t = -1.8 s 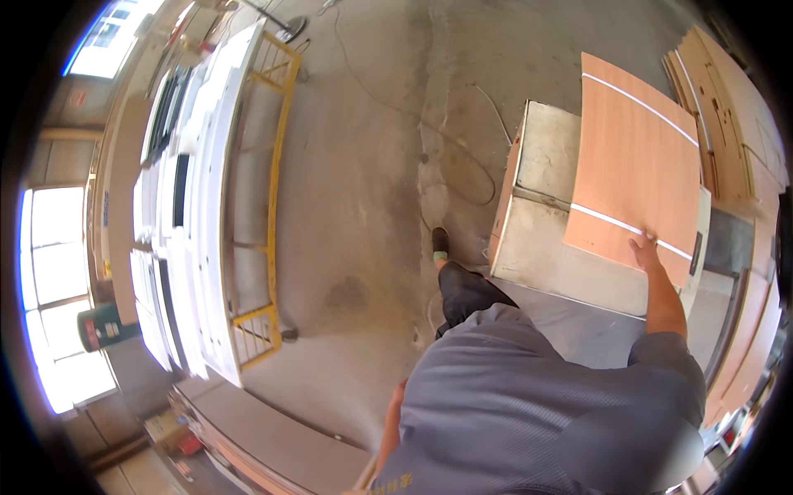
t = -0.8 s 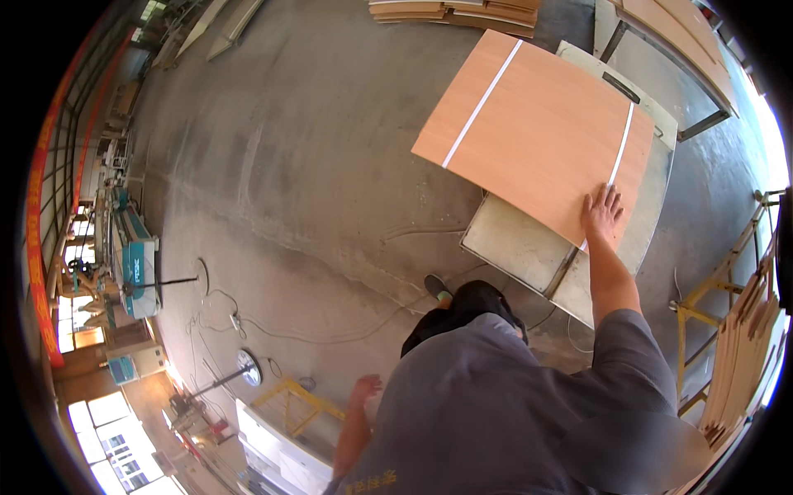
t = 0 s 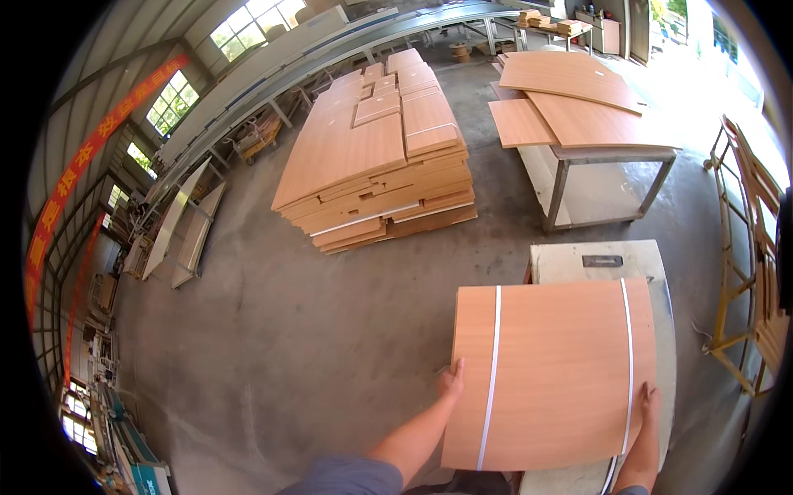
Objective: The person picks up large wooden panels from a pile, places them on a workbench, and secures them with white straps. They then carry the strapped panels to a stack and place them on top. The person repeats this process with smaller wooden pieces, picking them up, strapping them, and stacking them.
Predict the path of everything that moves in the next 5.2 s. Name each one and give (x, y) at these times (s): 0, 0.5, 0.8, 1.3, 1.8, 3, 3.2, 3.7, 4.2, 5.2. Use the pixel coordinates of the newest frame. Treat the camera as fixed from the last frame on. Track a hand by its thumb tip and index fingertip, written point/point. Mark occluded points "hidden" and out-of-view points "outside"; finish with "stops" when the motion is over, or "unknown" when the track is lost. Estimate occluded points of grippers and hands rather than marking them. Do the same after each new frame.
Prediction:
wide strapped bundle of wooden panels: (558, 374) (562, 366) (510, 359) (313, 319) (249, 268) (246, 160) (255, 144) (284, 113) (314, 94) (344, 85)
left hand: (463, 361)/(457, 373) (468, 371)/(470, 384) (408, 347)/(426, 357) (253, 338)/(273, 339) (209, 300)/(222, 302) (218, 183)/(226, 186) (227, 166)/(234, 170) (263, 117)/(269, 123) (302, 89)/(305, 96) (372, 70)/(375, 75)
right hand: (645, 384)/(650, 392) (679, 353)/(667, 359) (639, 366)/(624, 365) (417, 264)/(434, 284) (296, 209)/(309, 213) (269, 130)/(277, 138) (278, 118)/(285, 125) (309, 99)/(316, 104) (332, 88)/(337, 95) (312, 97)/(317, 102)

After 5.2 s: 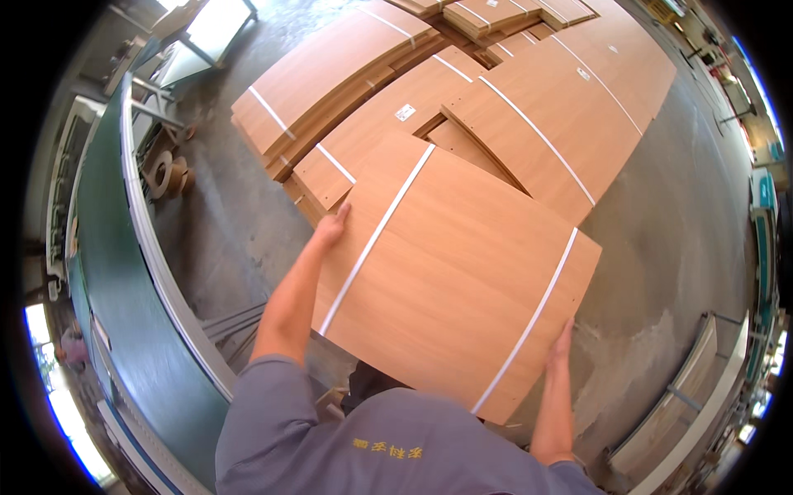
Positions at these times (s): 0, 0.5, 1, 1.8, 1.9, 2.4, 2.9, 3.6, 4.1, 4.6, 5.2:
wide strapped bundle of wooden panels: (452, 272) (412, 224) (423, 216) (417, 220) (412, 227) (418, 226) (425, 220) stops
left hand: (347, 203)/(346, 218) (326, 162)/(301, 153) (337, 247)/(350, 239) (341, 246)/(343, 248) (346, 246)/(341, 245) (355, 269)/(350, 261) (324, 391)/(323, 392) (208, 271)/(214, 268) (195, 258)/(199, 254) (170, 170)/(173, 172) (198, 60)/(198, 63)
right hand: (571, 318)/(556, 309) (496, 311)/(501, 312) (487, 293)/(496, 288) (495, 297)/(487, 299) (515, 303)/(505, 302) (476, 291)/(496, 277) (463, 364)/(471, 340) (310, 246)/(327, 224) (308, 242)/(336, 228) (302, 132)/(315, 149) (260, 113)/(278, 132)

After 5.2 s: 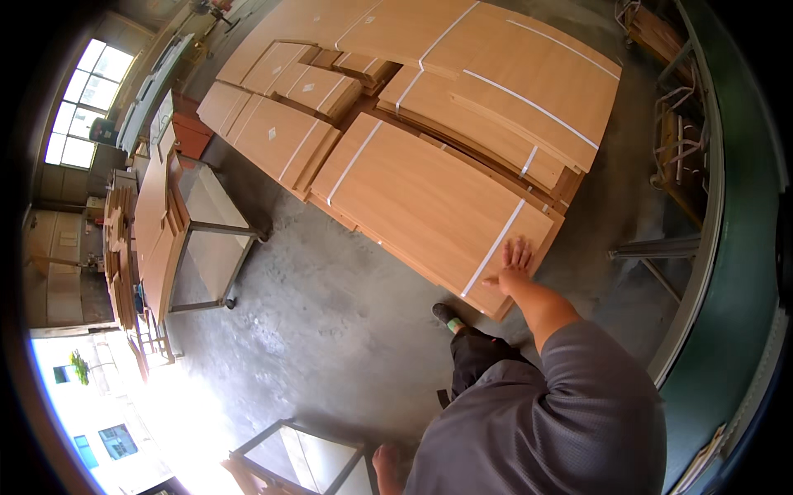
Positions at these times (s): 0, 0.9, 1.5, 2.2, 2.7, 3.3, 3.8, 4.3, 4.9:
small narrow strapped bundle of boards with label: (315, 88) (315, 88) (315, 88) (315, 88) (315, 88) (318, 88) (322, 70) (339, 65) (339, 65)
left hand: (384, 446)/(388, 444) (289, 344)/(291, 338) (255, 283)/(260, 283) (268, 300)/(270, 299) (252, 246)/(254, 244) (306, 95)/(315, 101) (312, 82)/(319, 87) (320, 67)/(328, 78) (322, 77)/(324, 83)
right hand: (485, 282)/(510, 240) (420, 294)/(444, 290) (372, 274)/(387, 269) (382, 211)/(393, 190) (347, 146)/(365, 133) (349, 98)/(357, 112) (353, 76)/(362, 86) (370, 85)/(390, 91) (368, 81)/(387, 86)

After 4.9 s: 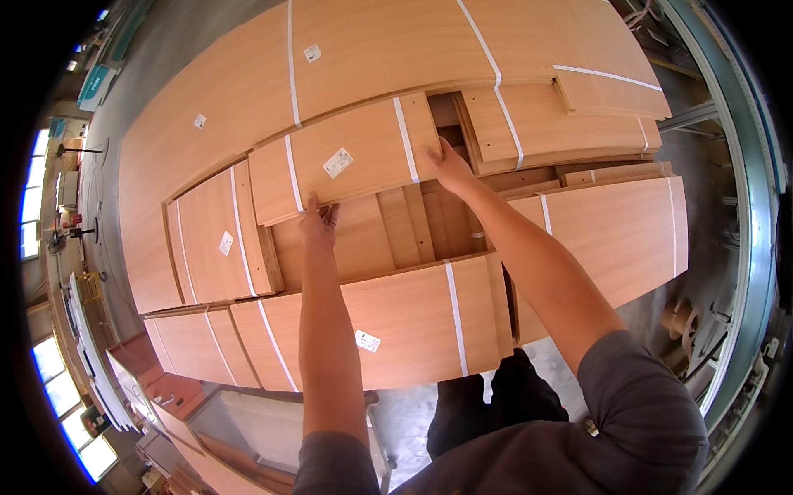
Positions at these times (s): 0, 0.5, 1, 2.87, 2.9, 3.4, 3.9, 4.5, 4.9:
small narrow strapped bundle of boards with label: (344, 156) (355, 216) (355, 218) (380, 226) (381, 225) (380, 227) (379, 234) stops
left hand: (313, 196)/(320, 201) (321, 234)/(300, 223) (320, 195)/(307, 186) (360, 226)/(337, 208) (360, 225)/(337, 208) (359, 227)/(334, 208) (426, 334)/(393, 316) (452, 468)/(441, 461) (498, 460)/(485, 452)
right hand: (424, 151)/(438, 140) (433, 196)/(442, 180) (424, 211)/(444, 189) (562, 237)/(580, 210) stops

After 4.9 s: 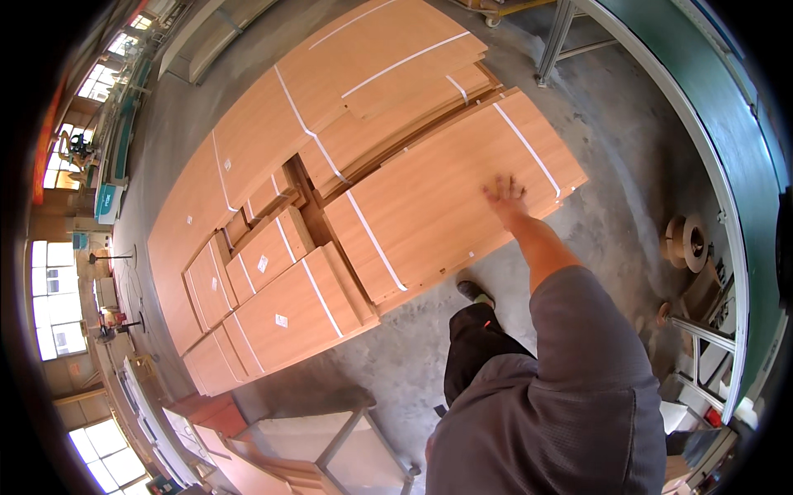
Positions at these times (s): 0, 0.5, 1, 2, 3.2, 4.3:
left hand: (433, 430)/(428, 425) (409, 342)/(385, 332) (421, 137)/(411, 116) (438, 146)/(435, 128) outside (581, 453)/(583, 444)
right hand: (511, 221)/(486, 186) (501, 223)/(485, 194) (519, 155)/(529, 135) unknown

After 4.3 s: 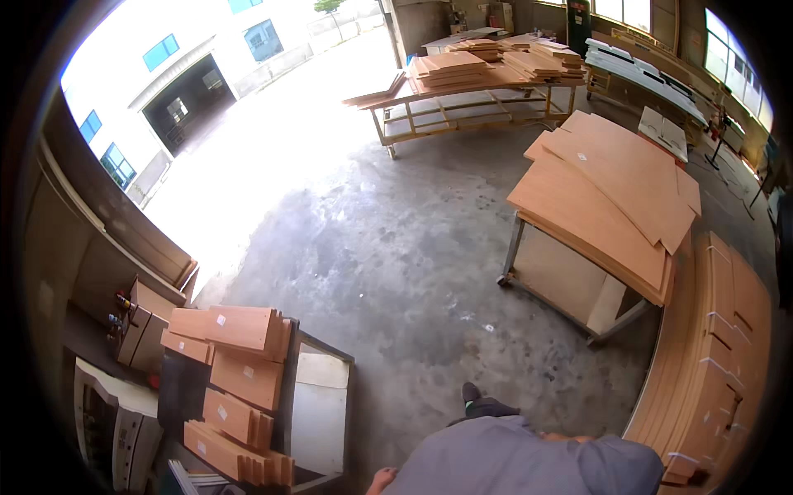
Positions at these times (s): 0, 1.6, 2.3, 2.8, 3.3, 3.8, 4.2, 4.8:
long plain wooden panel: hidden (522, 67) (522, 67) (522, 68) (516, 71) (501, 75) (494, 81) (489, 75)
left hand: (398, 464)/(397, 466) (409, 198)/(408, 204) (492, 104)/(492, 108) (521, 81)/(519, 89) (512, 88)/(512, 93) (503, 98)/(503, 103) (494, 97)/(493, 103) (520, 86)/(520, 91)
right hand: (537, 432)/(541, 442) (482, 143)/(480, 150) (535, 124)/(534, 130) (545, 84)/(548, 87) (542, 87)/(541, 93) (526, 88)/(527, 92) (523, 98)/(523, 103) (549, 86)/(553, 85)

